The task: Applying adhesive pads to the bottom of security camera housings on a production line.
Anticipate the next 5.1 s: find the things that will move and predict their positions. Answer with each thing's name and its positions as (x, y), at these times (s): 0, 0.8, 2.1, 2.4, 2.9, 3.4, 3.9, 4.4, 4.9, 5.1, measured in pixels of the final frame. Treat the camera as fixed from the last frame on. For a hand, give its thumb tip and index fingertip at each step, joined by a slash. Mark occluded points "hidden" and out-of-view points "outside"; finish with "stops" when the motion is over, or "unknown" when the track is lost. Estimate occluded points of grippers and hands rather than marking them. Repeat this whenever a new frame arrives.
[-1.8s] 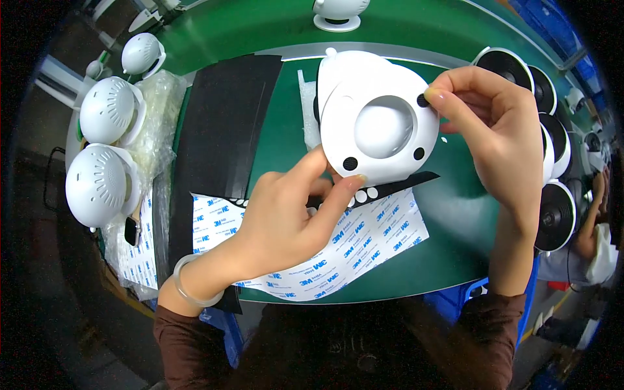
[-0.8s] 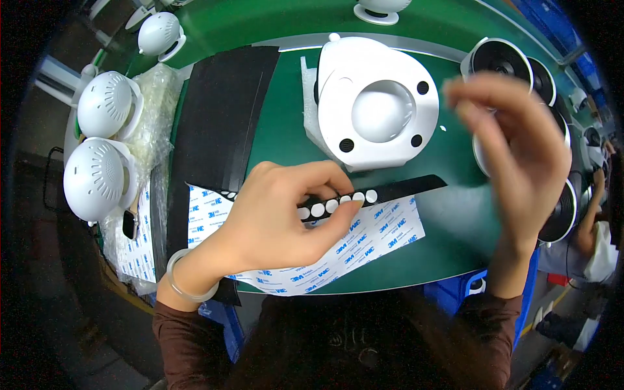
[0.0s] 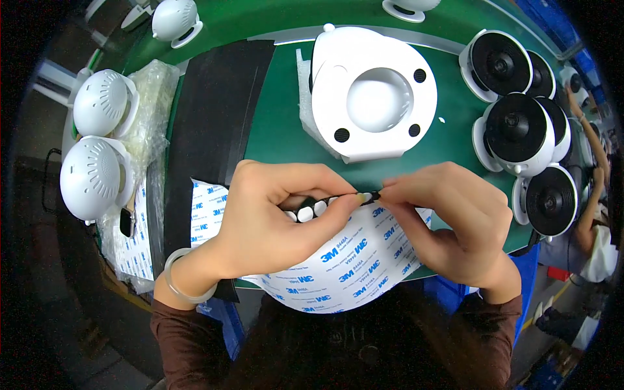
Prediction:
white security camera housing: (373, 94) (371, 92) (383, 90) (403, 25) outside outside stops
white security camera housing: (177, 21) (177, 21) (177, 21) (177, 21) (177, 21) (177, 21) (364, 64) (363, 97) stops
3M adhesive pad sheet: (327, 258) (307, 236) (300, 240) (309, 221) (308, 222) (310, 223) (304, 223) (319, 221) (323, 286) (301, 280)
round black adhesive pad: (374, 196) (353, 77) (354, 68) hidden hidden hidden hidden hidden hidden hidden
left hand: (342, 205)/(343, 198) (336, 163)/(325, 146) (343, 142)/(329, 144) (335, 158)/(323, 151) (334, 167)/(324, 167) (342, 193)/(328, 185) (335, 179)/(330, 170) (322, 179)/(322, 168) (333, 219)/(347, 202) (314, 212)/(318, 201)
right hand: (402, 203)/(394, 194) (381, 77)/(388, 67) (358, 67)/(341, 46) outside (401, 11)/(387, 6) outside (359, 39)/(364, 30) (378, 29)/(378, 40) (379, 229)/(369, 204) (387, 217)/(379, 201)

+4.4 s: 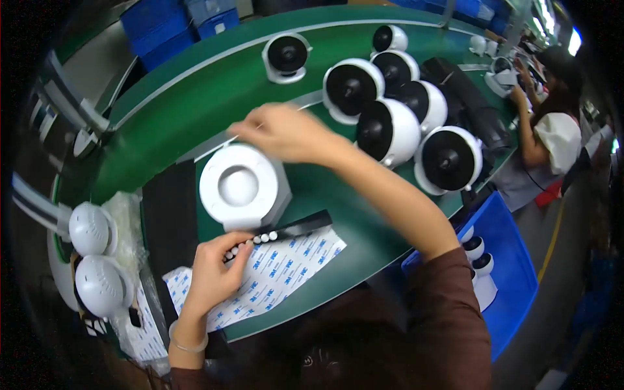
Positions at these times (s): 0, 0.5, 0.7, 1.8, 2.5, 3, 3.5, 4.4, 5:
3M adhesive pad sheet: (258, 275) (268, 313) (255, 315) (262, 298) (263, 295) (258, 291) (257, 296) (261, 304) (263, 313)
round black adhesive pad: hidden hidden hidden (275, 245) (286, 161) (273, 165) (276, 164) (271, 167) (271, 167)
left hand: (248, 247)/(246, 240) (254, 268)/(256, 255) (243, 268)/(242, 260) (261, 253)/(266, 253) (270, 248)/(262, 263) (255, 243)/(249, 265) (256, 244)/(248, 265) (271, 272)/(275, 264) (268, 266)/(269, 266)
right hand: (238, 135)/(249, 136) (289, 264)/(273, 251) (291, 254)/(281, 246) (294, 241)/(281, 239) (290, 161)/(291, 158) (273, 160)/(278, 155) (275, 160)/(279, 158) (302, 263)/(292, 250) (300, 259)/(290, 250)

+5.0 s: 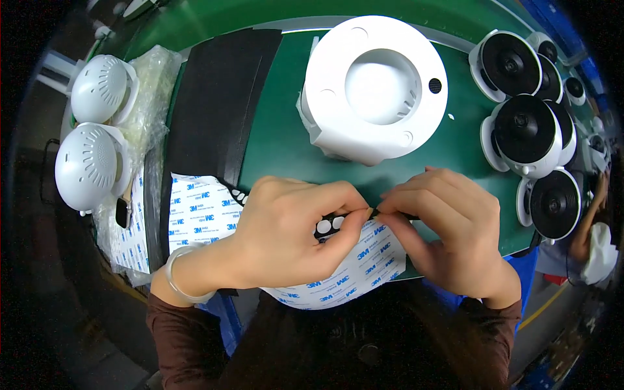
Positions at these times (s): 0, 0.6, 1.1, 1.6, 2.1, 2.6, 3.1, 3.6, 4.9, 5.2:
3M adhesive pad sheet: (317, 278) (311, 264) (307, 266) (303, 265) (314, 277) (305, 279) (302, 273) (302, 271) (294, 259) (292, 262)
round black adhesive pad: (374, 212) (416, 144) (412, 138) (426, 152) stops
round black adhesive pad: hidden hidden hidden hidden hidden hidden hidden (369, 194) (373, 127) (378, 131)
left hand: (352, 214)/(355, 215) (342, 193)/(345, 191) (341, 189)/(345, 187) (342, 187)/(346, 183) (352, 213)/(359, 203) (341, 209)/(341, 209) (341, 205)/(343, 206) (340, 204)/(343, 204) (363, 164)/(359, 143) (356, 165)/(356, 139)
right hand: (397, 222)/(398, 208) (435, 148)/(438, 134) (425, 139)/(429, 129) (451, 117)/(458, 93) (409, 214)/(406, 195) (398, 210)/(391, 199) (397, 205)/(391, 191) (395, 200)/(392, 189) (387, 126)/(391, 120) (386, 129)/(395, 122)

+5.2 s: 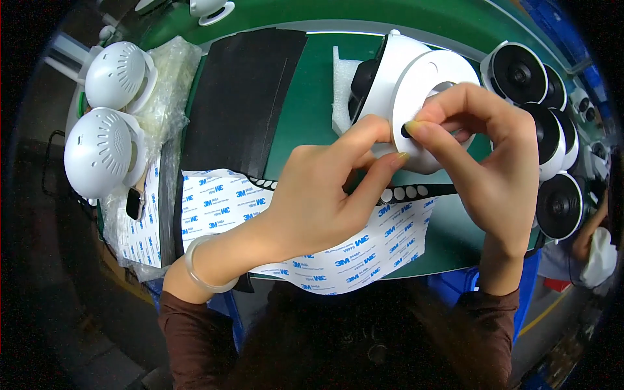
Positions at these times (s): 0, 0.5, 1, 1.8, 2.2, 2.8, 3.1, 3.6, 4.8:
3M adhesive pad sheet: (322, 253) (336, 277) (355, 271) (349, 273) (346, 269) (329, 252) (328, 256) stops
round black adhesive pad: (407, 130) (392, 129) stops
round black adhesive pad: hidden hidden hidden hidden (400, 204) (428, 80) (425, 77) (430, 79) (435, 81)
left hand: (386, 161)/(386, 137) (386, 222)/(381, 201) (369, 210)/(381, 207) (372, 207)/(379, 206) (372, 204)/(377, 205) (365, 197)/(378, 78) (365, 190)/(378, 73) (362, 190)/(380, 76) (364, 191)/(384, 82)
right hand: (417, 128)/(424, 122) (451, 200)/(445, 175) (425, 220)/(419, 206) (422, 213)/(422, 202) (420, 209)/(425, 197) (448, 73)/(444, 69) (445, 71)/(444, 67) (442, 73)/(439, 68) (445, 81)/(446, 75)

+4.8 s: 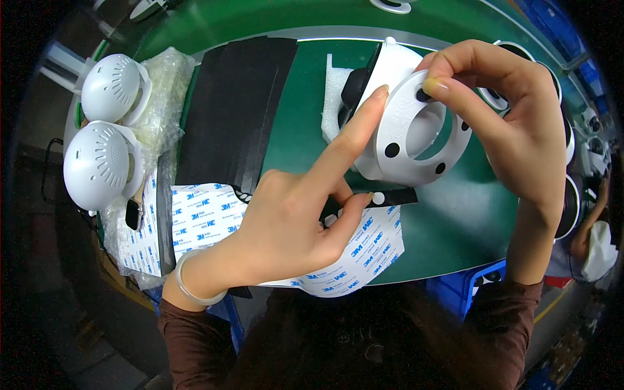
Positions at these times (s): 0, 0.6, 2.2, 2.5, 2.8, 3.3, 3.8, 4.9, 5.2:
white security camera housing: (408, 115) (401, 125) outside outside stops
3M adhesive pad sheet: (317, 268) (314, 274) (303, 248) (305, 246) (325, 258) (322, 282) (314, 273) stops
round black adhesive pad: hidden hidden hidden hidden hidden hidden hidden (401, 203) (423, 188)
left hand: (355, 203)/(371, 96) (354, 209)/(364, 107) (370, 213)/(363, 209) (361, 194)/(359, 187) (380, 213)/(374, 200) (395, 220)/(395, 206) (392, 206)/(385, 199) (389, 198)/(385, 196) (380, 196)/(378, 195)
right hand: (434, 94)/(435, 86) (432, 95)/(430, 80) (375, 10)/(351, 3) (429, 181)/(423, 169) (434, 215)/(427, 201) (429, 223)/(438, 216) (420, 210)/(429, 208) (417, 209)/(420, 206) (459, 216)/(481, 192)

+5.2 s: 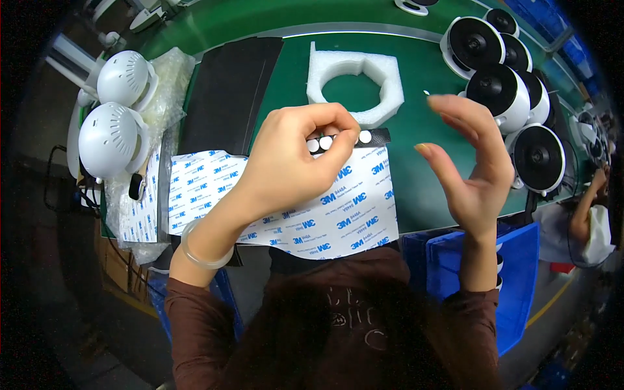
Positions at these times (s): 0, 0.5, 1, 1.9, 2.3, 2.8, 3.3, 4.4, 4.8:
round black adhesive pad: (384, 123) (413, 91) (401, 107) hidden hidden (387, 130) (384, 129) (381, 129) (424, 66)
round black adhesive pad: hidden hidden hidden hidden hidden (376, 146) (372, 145) (375, 151) (393, 93)
left hand: (348, 137)/(347, 140) (357, 149)/(356, 143) (362, 141)/(358, 144) (354, 143)/(351, 142) (355, 143)/(353, 141) (355, 148)/(355, 145) (353, 147)/(351, 144) (359, 150)/(357, 147) (357, 145)/(359, 138)
right hand: (422, 142)/(431, 110) (395, 157)/(406, 101) (385, 156)/(403, 109) (394, 168)/(406, 155) (390, 173)/(394, 147) (385, 155)/(395, 126) (384, 151)/(391, 123) (383, 155)/(388, 124) (393, 166)/(436, 67)

